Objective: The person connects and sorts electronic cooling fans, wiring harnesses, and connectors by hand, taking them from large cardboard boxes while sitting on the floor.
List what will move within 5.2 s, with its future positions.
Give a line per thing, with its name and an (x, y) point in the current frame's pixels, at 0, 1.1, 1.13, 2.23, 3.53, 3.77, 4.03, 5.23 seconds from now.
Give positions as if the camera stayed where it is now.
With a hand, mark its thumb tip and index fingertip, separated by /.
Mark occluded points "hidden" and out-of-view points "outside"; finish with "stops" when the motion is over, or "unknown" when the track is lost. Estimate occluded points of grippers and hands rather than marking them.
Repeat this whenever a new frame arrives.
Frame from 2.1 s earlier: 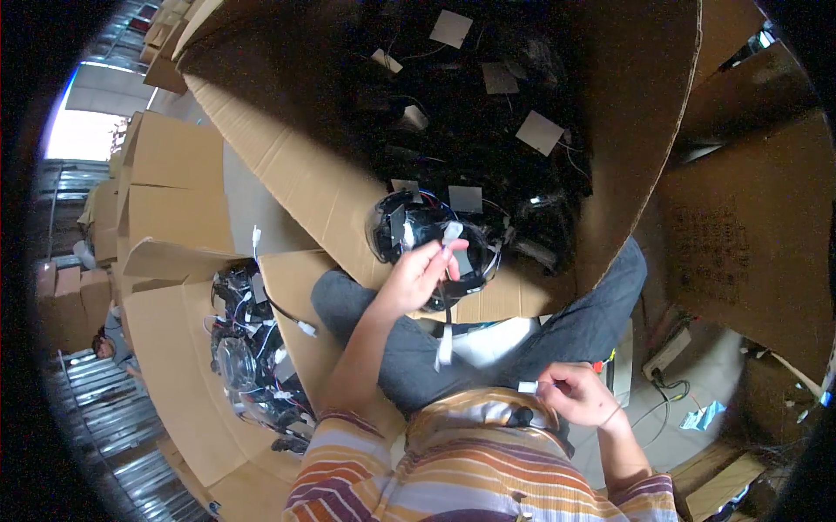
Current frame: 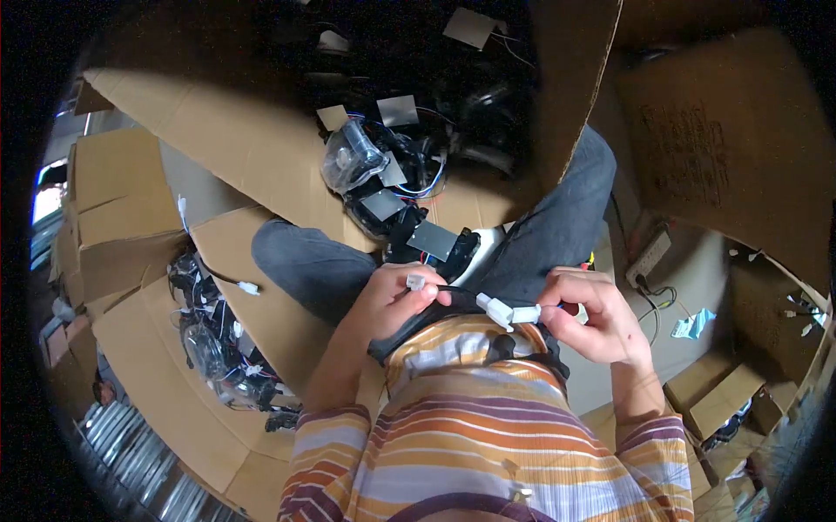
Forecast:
white test plug with thin wires: (525, 315) (531, 295) (546, 288) (518, 295) (513, 310) (527, 280) (518, 339) (533, 318)
black headlamp with wire leads: (431, 247) (417, 259) (413, 260) hidden hidden hidden hidden hidden
black headlamp with wire leads: (380, 209) (380, 209) (380, 209) (373, 206) (404, 265) (444, 256) (427, 242) (434, 255)
left hand: (432, 289)/(443, 292) (389, 325)/(395, 316) (358, 343)/(360, 332) (408, 208)/(405, 205) (421, 266)/(436, 239) (394, 256)/(397, 230) (448, 287)/(460, 251) (444, 289)/(454, 278)
right hand: (548, 317)/(549, 317) (552, 297)/(552, 301) (560, 292)/(560, 297) (536, 297)/(536, 300) (532, 309)/(532, 315) (544, 293)/(544, 297) (550, 335)/(550, 333) (552, 321)/(551, 323)

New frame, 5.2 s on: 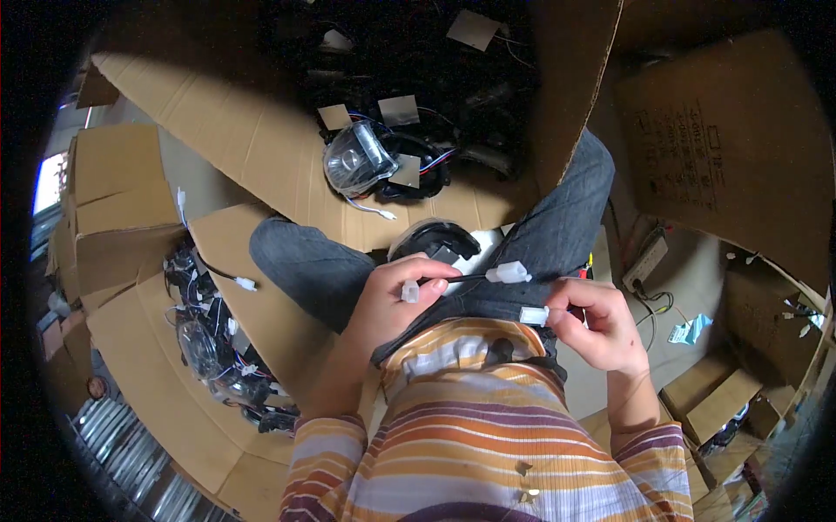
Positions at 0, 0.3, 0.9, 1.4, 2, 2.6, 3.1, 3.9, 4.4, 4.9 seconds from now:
white test plug with thin wires: (533, 316) (536, 314) (523, 312) (527, 289) (497, 308) (511, 290) (490, 298) (488, 296) (486, 261) (532, 296)
black headlamp with wire leads: (435, 248) (416, 228) (421, 241) (421, 251) (230, 406) hidden hidden hidden hidden hidden
black headlamp with wire leads: (414, 171) (414, 171) (414, 171) (414, 171) (414, 171) (422, 159) (420, 248) (411, 249) (411, 215) (424, 232)
left hand: (442, 286)/(453, 275) (434, 292)/(440, 288) (433, 303)/(437, 300) (408, 300)/(412, 297) (209, 421)/(184, 405) (434, 181)/(428, 181) (436, 222)/(453, 216) (444, 285)/(459, 250) (444, 261)/(454, 218) (442, 287)/(453, 273)
right hand: (553, 319)/(551, 321) (558, 317)/(556, 317) (546, 309)/(547, 313) (547, 289)/(547, 296) (518, 309)/(519, 305) (530, 290)/(529, 292) (509, 300)/(509, 294) (504, 301)/(508, 300) (501, 265)/(505, 272) (547, 295)/(545, 297)

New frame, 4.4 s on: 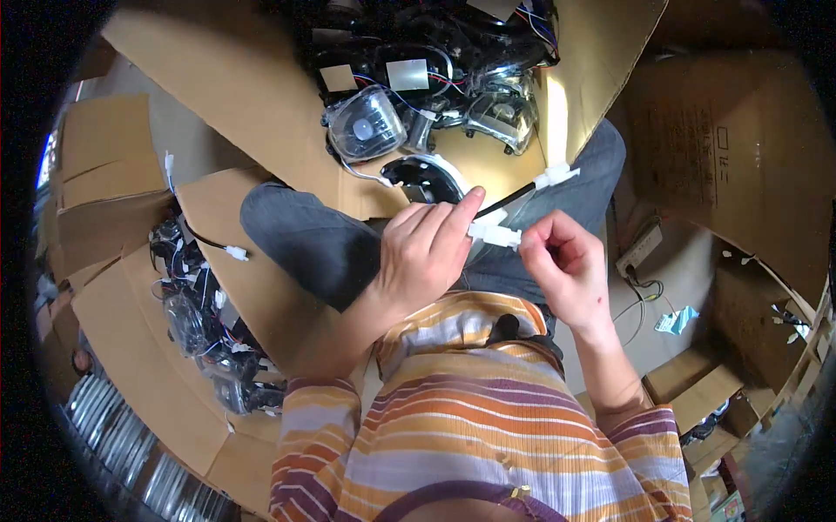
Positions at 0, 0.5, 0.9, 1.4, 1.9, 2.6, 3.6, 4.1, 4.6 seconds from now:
white test plug with thin wires: (507, 238) (554, 277) (550, 293) (538, 278) (540, 249) (544, 251) (495, 278) (493, 298) (495, 288)
black headlamp with wire leads: (426, 184) (435, 203) (438, 211) (432, 216) (201, 372) (225, 374) stops
black headlamp with wire leads: (364, 127) (364, 127) (364, 127) (364, 127) (364, 127) (367, 129) (396, 205) (441, 227) (421, 197)
left hand: (460, 235)/(478, 190) (456, 262)/(470, 248) (445, 272)/(455, 266) (444, 281)/(451, 274) (208, 430)/(193, 413) (374, 182)/(370, 169) (438, 241)/(434, 242) (459, 287)/(480, 260) (446, 270)/(465, 253)
right hand: (522, 243)/(525, 250) (570, 277)/(566, 279) (570, 295)/(567, 295) (561, 281)/(560, 285) (556, 254)/(556, 261) (557, 257)/(557, 266) (515, 280)/(514, 283) (511, 296)/(504, 304) (507, 296)/(507, 311)

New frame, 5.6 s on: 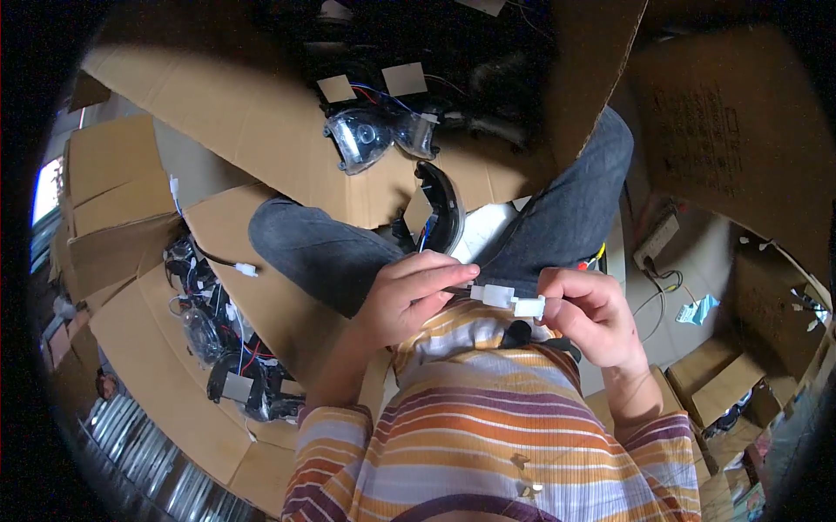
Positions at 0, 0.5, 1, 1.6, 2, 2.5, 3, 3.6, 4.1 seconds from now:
white test plug with thin wires: (528, 308) (520, 288) (551, 265) (550, 263) (540, 249) (517, 275) (540, 274) (531, 330) (494, 346)
black headlamp with wire leads: (430, 210) (423, 212) (186, 376) (190, 366) stops
black headlamp with wire leads: (337, 93) (337, 93) (337, 93) (336, 95) (335, 90) (382, 164) (384, 260) (383, 263) (426, 255)
left hand: (440, 291)/(467, 272) (443, 293)/(466, 275) (174, 431)/(151, 410) (361, 96)/(361, 95) (348, 99)/(347, 101) (341, 145)/(355, 120) (462, 255)/(480, 228) (453, 333)/(479, 321) (461, 374)/(475, 372)
right hand: (546, 309)/(543, 321) (539, 297)/(541, 301) (564, 272)/(563, 281) (565, 268)/(564, 277) (553, 252)/(552, 262) (533, 276)/(535, 282) (549, 277)/(559, 286) (551, 317)/(554, 317) (516, 345)/(517, 343)

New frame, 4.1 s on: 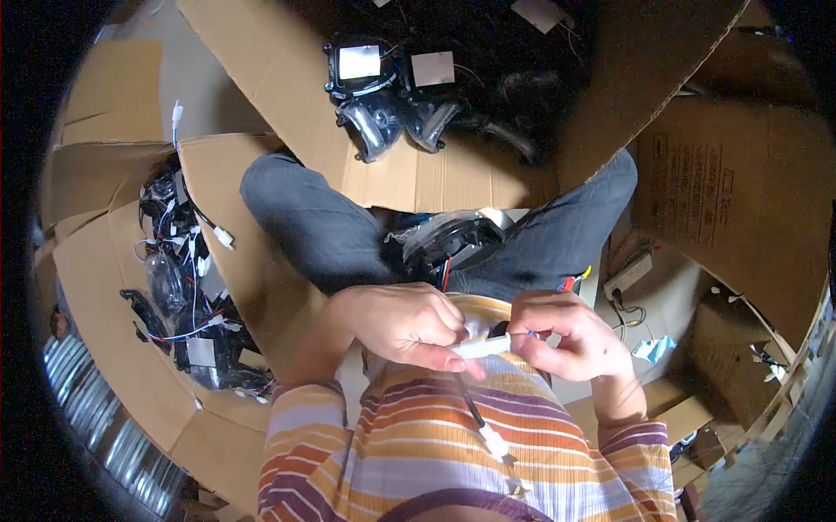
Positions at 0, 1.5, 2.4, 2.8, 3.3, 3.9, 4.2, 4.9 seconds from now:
white test plug with thin wires: (498, 345) (557, 319) (535, 310) (560, 283) (563, 264) (519, 303) (519, 305) (522, 313)
black headlamp with wire leads: (448, 243) (445, 230) (195, 385) hidden hidden hidden hidden hidden
black headlamp with wire leads: (434, 70) (434, 70) (434, 70) (432, 75) (451, 76) (454, 204) (439, 220) (457, 232)
left hand: (458, 369)/(469, 369) (459, 313)/(461, 316) (280, 304)/(269, 271) (451, 90)/(452, 90) (455, 93)/(448, 89) (472, 208)/(482, 185) (470, 253)/(493, 227) (475, 313)/(468, 321)
right hand: (520, 346)/(520, 345) (576, 318)/(580, 320) (559, 315)/(563, 315) (576, 288)/(574, 293) (580, 267)/(577, 275) (538, 306)/(541, 310) (538, 310)/(541, 314) (544, 323)/(546, 323)

